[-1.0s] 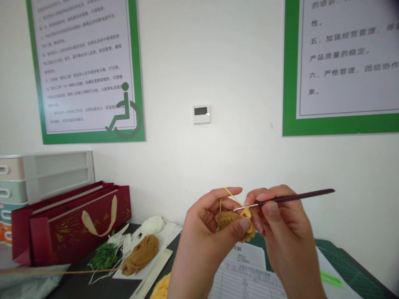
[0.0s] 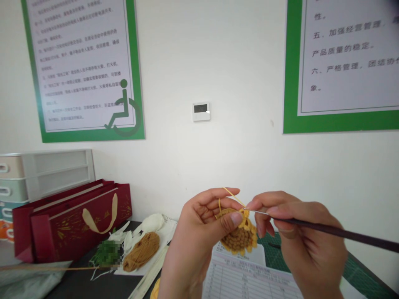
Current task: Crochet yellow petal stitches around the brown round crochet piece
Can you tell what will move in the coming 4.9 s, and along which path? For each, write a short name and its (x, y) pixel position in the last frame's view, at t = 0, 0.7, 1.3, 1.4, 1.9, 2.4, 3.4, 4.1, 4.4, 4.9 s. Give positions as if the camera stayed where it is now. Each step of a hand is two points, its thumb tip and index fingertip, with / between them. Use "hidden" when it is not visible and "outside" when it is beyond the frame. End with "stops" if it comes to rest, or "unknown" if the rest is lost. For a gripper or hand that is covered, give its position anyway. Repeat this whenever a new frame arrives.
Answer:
dark-handled crochet hook: (321, 228) (324, 244) (313, 257) (313, 257) (281, 255) (320, 241) (292, 214) (288, 200) (285, 205) (287, 197)
brown round crochet piece with yellow petals: (238, 232) (238, 232) (241, 233) (242, 233) (239, 228) (229, 220) (236, 221) (241, 238) (236, 227) (231, 221)
left hand: (249, 214)/(238, 192) (246, 214)/(237, 192) (248, 219)/(237, 191) (251, 220)/(239, 191) (263, 216)/(246, 187) (251, 207)/(233, 178) (254, 207)/(241, 188) (262, 234)/(250, 205) (258, 214)/(244, 190) (252, 215)/(243, 192)
right hand: (276, 218)/(272, 218) (276, 230)/(274, 225) (266, 237)/(267, 228) (265, 237)/(269, 229) (261, 223)/(260, 227) (273, 222)/(271, 218) (259, 207)/(260, 209) (284, 198)/(275, 210) (252, 204)/(252, 206) (257, 198)/(257, 201)

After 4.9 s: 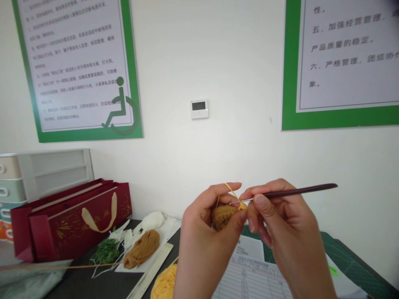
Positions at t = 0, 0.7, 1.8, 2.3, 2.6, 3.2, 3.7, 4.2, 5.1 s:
dark-handled crochet hook: (284, 193) (295, 189) (314, 194) (321, 227) (321, 251) (300, 256) (323, 243) (311, 225) (288, 232)
brown round crochet piece with yellow petals: (228, 218) (236, 230) (236, 231) (235, 230) (235, 230) (230, 221) (239, 227) (238, 219) (238, 227)
left hand: (249, 212)/(241, 189) (244, 219)/(239, 190) (244, 222)/(240, 192) (243, 222)/(238, 190) (244, 225)/(239, 193) (243, 210)/(233, 184) (247, 214)/(245, 196) (247, 203)/(231, 176) (247, 207)/(182, 160)
right hand: (254, 195)/(255, 198) (278, 192)/(274, 197) (286, 202)/(285, 205) (277, 222)/(274, 219) (272, 234)/(274, 231) (262, 230)/(258, 230) (266, 213)/(266, 231) (272, 191)/(259, 191) (245, 202)/(244, 206)

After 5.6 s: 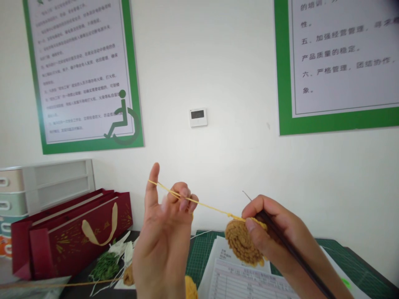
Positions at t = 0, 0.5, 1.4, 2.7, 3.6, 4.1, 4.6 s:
dark-handled crochet hook: (288, 246) (294, 237) (285, 233) (289, 235) (318, 211) (319, 211) (319, 216)
brown round crochet piece with yellow petals: (246, 240) (252, 228) (250, 232) (247, 231) (242, 231) stops
left hand: (165, 192)/(157, 166) (222, 206)/(220, 223) (242, 214)/(244, 221) (249, 220)/(243, 205) (244, 216)/(238, 213) (245, 216)/(239, 214) (246, 217)/(239, 215)
right hand: (241, 218)/(245, 227) (250, 206)/(253, 215) (245, 211)/(248, 217) (252, 202)/(249, 203) (285, 203)/(274, 211) (284, 201)/(274, 210) (274, 209)/(266, 213)

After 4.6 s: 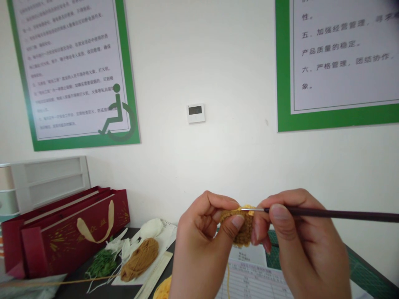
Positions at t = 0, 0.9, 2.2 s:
dark-handled crochet hook: (319, 213) (319, 217) (269, 192)
brown round crochet piece with yellow petals: (239, 227) (251, 227) (251, 229)
left hand: (244, 214)/(237, 213) (239, 207)/(236, 213) (194, 197)/(181, 167)
right hand: (272, 206)/(264, 210) (271, 210)/(263, 208) (263, 190)/(250, 200)

